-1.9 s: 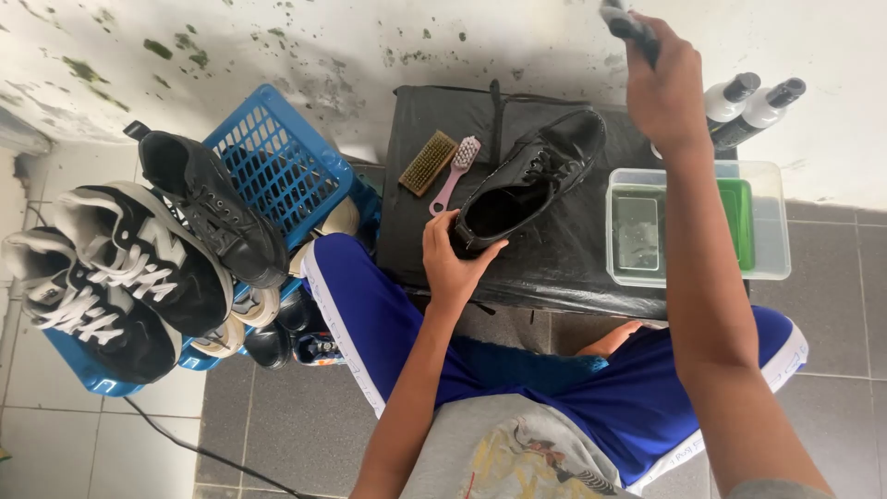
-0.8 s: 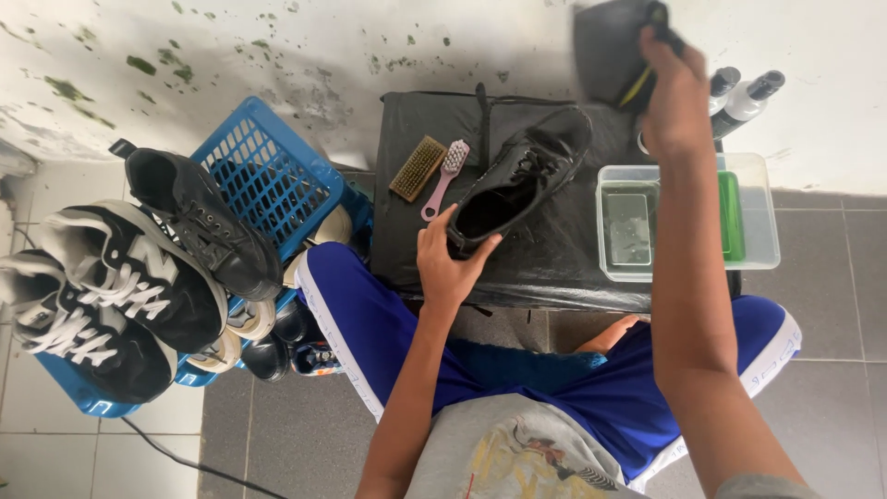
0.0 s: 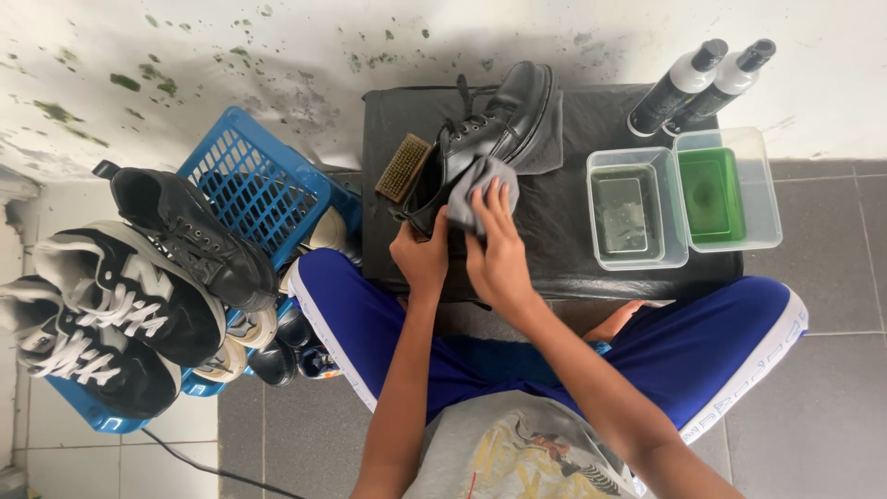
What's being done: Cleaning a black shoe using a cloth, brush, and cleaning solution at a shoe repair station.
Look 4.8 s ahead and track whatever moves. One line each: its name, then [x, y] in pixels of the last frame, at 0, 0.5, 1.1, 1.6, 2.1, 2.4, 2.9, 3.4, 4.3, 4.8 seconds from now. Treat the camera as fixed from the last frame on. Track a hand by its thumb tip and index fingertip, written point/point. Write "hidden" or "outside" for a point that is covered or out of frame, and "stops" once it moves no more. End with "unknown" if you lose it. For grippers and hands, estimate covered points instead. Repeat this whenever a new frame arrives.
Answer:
black leather lace-up shoe: [482, 143] [488, 144] [477, 153] [498, 145] [540, 174] [555, 180] stops
yellow and grey microfiber cloth: [480, 189] [539, 196] [526, 79] [475, 232] [564, 258] [572, 245] [551, 241] [600, 209] [539, 212] [529, 226]
left hand: [451, 201]/[438, 221] [447, 199]/[439, 227] [446, 209]/[439, 212] [452, 202]/[445, 223] [500, 235]/[456, 208] [492, 268]/[448, 238] [499, 230]/[495, 227] [564, 309]/[501, 257] [439, 182]/[449, 209] [454, 217]/[368, 130]
right hand: [470, 230]/[473, 191] [574, 170]/[560, 184] [517, 117]/[523, 75] [469, 280]/[460, 239] [615, 257]/[570, 241] [594, 298]/[573, 250] [573, 247]/[572, 258] [591, 178]/[603, 171] [665, 153]/[650, 176] [611, 288]/[607, 166]

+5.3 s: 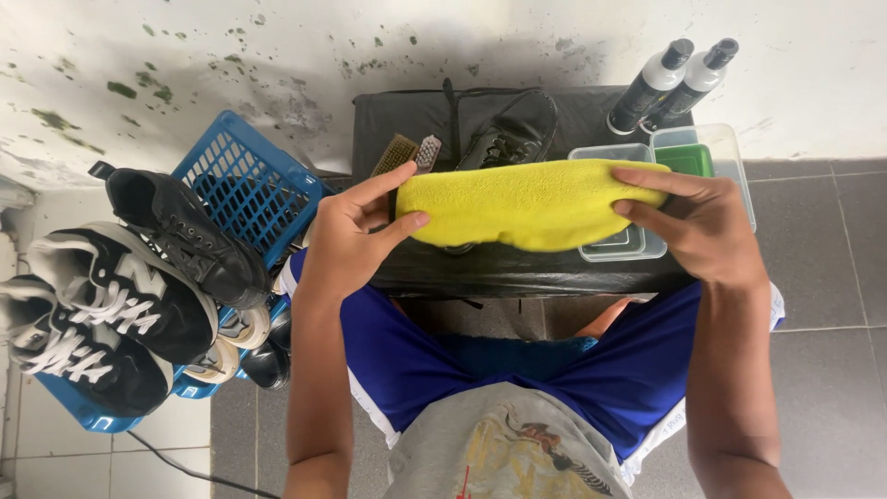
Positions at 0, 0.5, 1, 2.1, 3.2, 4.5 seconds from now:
black leather lace-up shoe: [504, 144] [504, 144] [504, 144] [504, 144] [504, 144] [490, 183]
yellow and grey microfiber cloth: [524, 205] [512, 214] [512, 199] [510, 221] [638, 188] [520, 108]
left hand: [425, 221]/[414, 167] [408, 205]/[393, 195] [412, 172]/[402, 178] [502, 201]/[488, 207] [500, 225]/[463, 193] [453, 178]/[440, 195]
right hand: [622, 212]/[618, 172] [614, 226]/[612, 197] [608, 168]/[612, 174] [572, 194]/[525, 181] [650, 195]/[661, 181] [529, 148]/[521, 104]

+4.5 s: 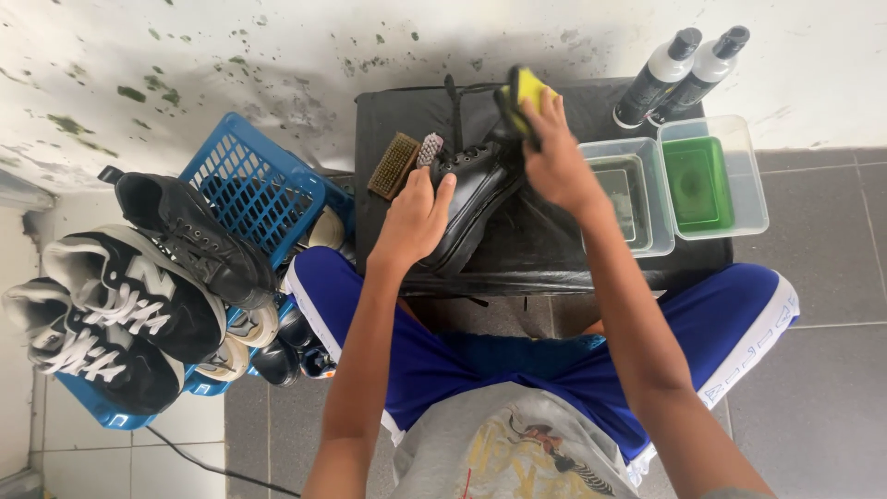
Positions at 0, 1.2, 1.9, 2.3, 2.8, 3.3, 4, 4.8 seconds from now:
black leather lace-up shoe: [480, 183] [467, 170] [467, 173] [465, 178] [482, 164] [470, 182] [500, 161] [480, 167]
yellow and grey microfiber cloth: [521, 103] [552, 202] [566, 85] [521, 132] [480, 227] [519, 131] [453, 280] [464, 239]
left hand: [452, 177]/[440, 193] [443, 173]/[433, 164] [447, 182]/[441, 177] [451, 178]/[437, 165] [445, 176]/[433, 168] [451, 179]/[437, 167] [450, 173]/[446, 167] [444, 175]/[426, 166]
right hand: [530, 143]/[522, 98] [586, 175]/[565, 182] [577, 101]/[590, 50] [524, 175]/[512, 115] [481, 270]/[469, 219] [511, 171]/[512, 119] [440, 323]/[424, 294] [473, 266]/[463, 227]

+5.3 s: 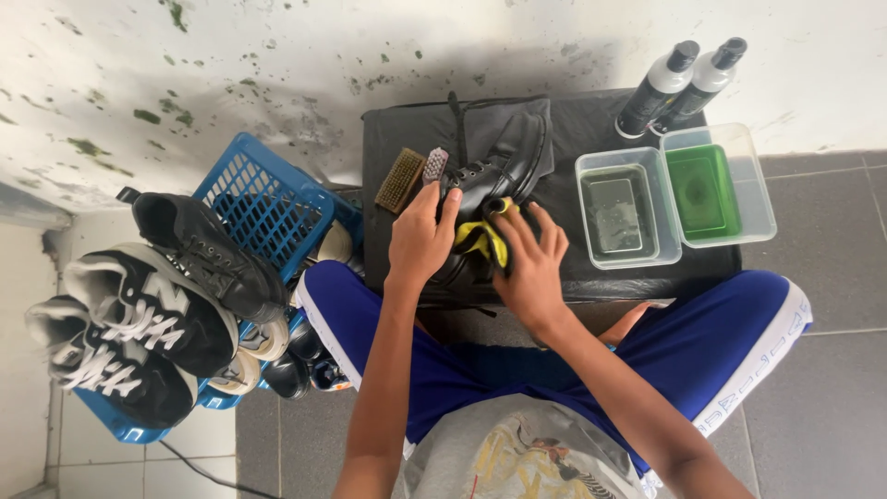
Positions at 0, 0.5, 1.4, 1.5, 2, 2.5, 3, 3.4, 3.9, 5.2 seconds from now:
black leather lace-up shoe: [488, 180] [480, 181] [484, 176] [485, 178] [474, 192] [481, 185] [477, 196] [488, 185] [491, 198] [502, 150]
yellow and grey microfiber cloth: [485, 236] [513, 203] [485, 225] [481, 233] [518, 178] [513, 228] [521, 140] [486, 253] [558, 114] [480, 194]
left hand: [459, 195]/[439, 184] [460, 194]/[441, 183] [452, 185]/[431, 177] [454, 187]/[432, 176] [454, 190]/[433, 181] [457, 191]/[435, 181] [458, 197]/[439, 184] [461, 193]/[444, 181] [466, 203]/[448, 189] [431, 192]/[440, 180]
right hand: [501, 262]/[495, 216] [520, 235]/[513, 193] [497, 258]/[485, 214] [493, 256]/[484, 221] [531, 216]/[519, 174] [513, 236]/[505, 223] [524, 186]/[530, 133] [498, 303]/[469, 242] [558, 126]/[550, 128] [466, 245]/[458, 191]

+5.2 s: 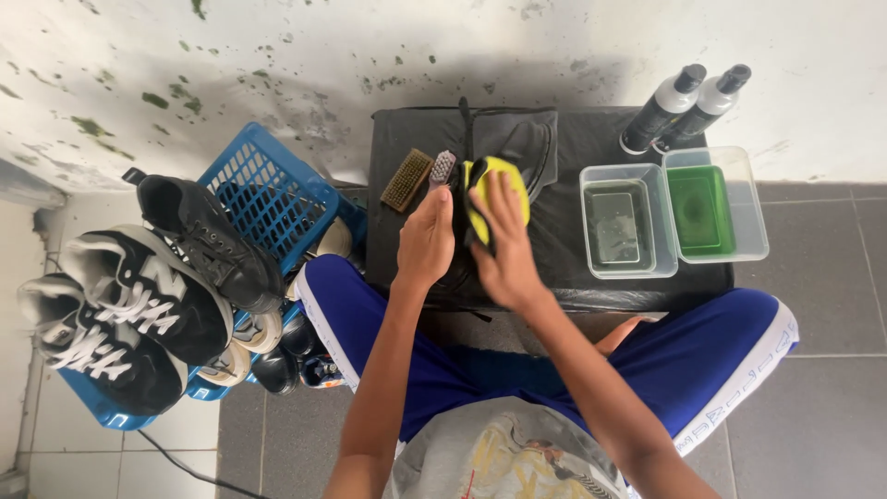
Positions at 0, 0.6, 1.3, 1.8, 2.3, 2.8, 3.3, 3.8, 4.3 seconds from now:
black leather lace-up shoe: [516, 155] [501, 203] [505, 185] [500, 197] [507, 182] [499, 203] [500, 212] [511, 189] [496, 183]
yellow and grey microfiber cloth: [491, 197] [594, 136] [490, 242] [564, 117] [500, 235] [612, 123] [546, 149] [495, 253] [613, 196]
left hand: [445, 191]/[452, 181] [467, 202]/[465, 193] [457, 203]/[457, 186] [469, 198]/[462, 186] [467, 211]/[460, 187] [467, 197]/[455, 184] [481, 203]/[471, 189] [475, 193]/[458, 183] [461, 176]/[460, 183]
right hand: [473, 246]/[470, 192] [571, 152]/[583, 115] [484, 270]/[481, 288] [562, 135]/[548, 143] [480, 271]/[467, 239] [597, 149]/[599, 135] [546, 185]/[536, 145] [498, 306]/[465, 259] [616, 194]/[607, 175]

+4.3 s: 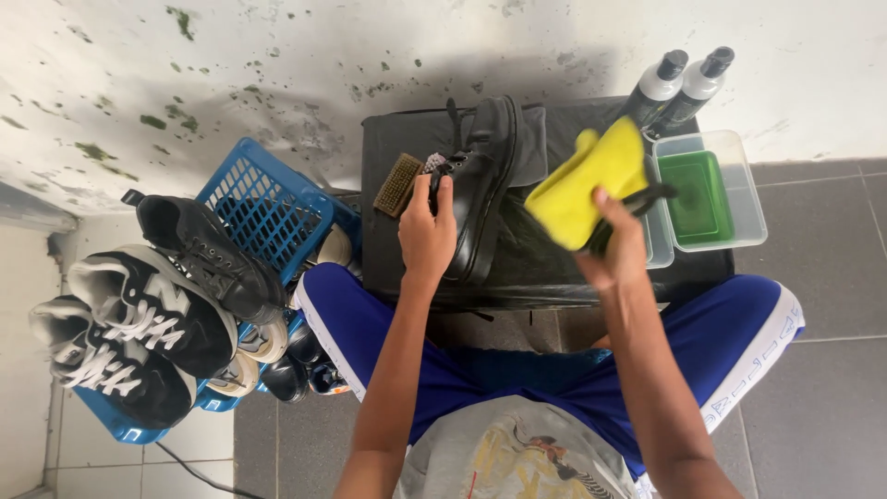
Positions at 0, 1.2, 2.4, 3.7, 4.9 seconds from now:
yellow and grey microfiber cloth: [593, 189] [482, 274] [465, 275] [570, 92] [466, 296]
left hand: [440, 179]/[442, 185] [449, 183]/[445, 184] [442, 190]/[432, 177] [468, 208]/[437, 182] [472, 208]/[442, 183]
right hand: [594, 187]/[586, 168] [492, 308]/[465, 270] [469, 304]/[451, 271] [568, 111]/[562, 82] [459, 323]/[456, 290]

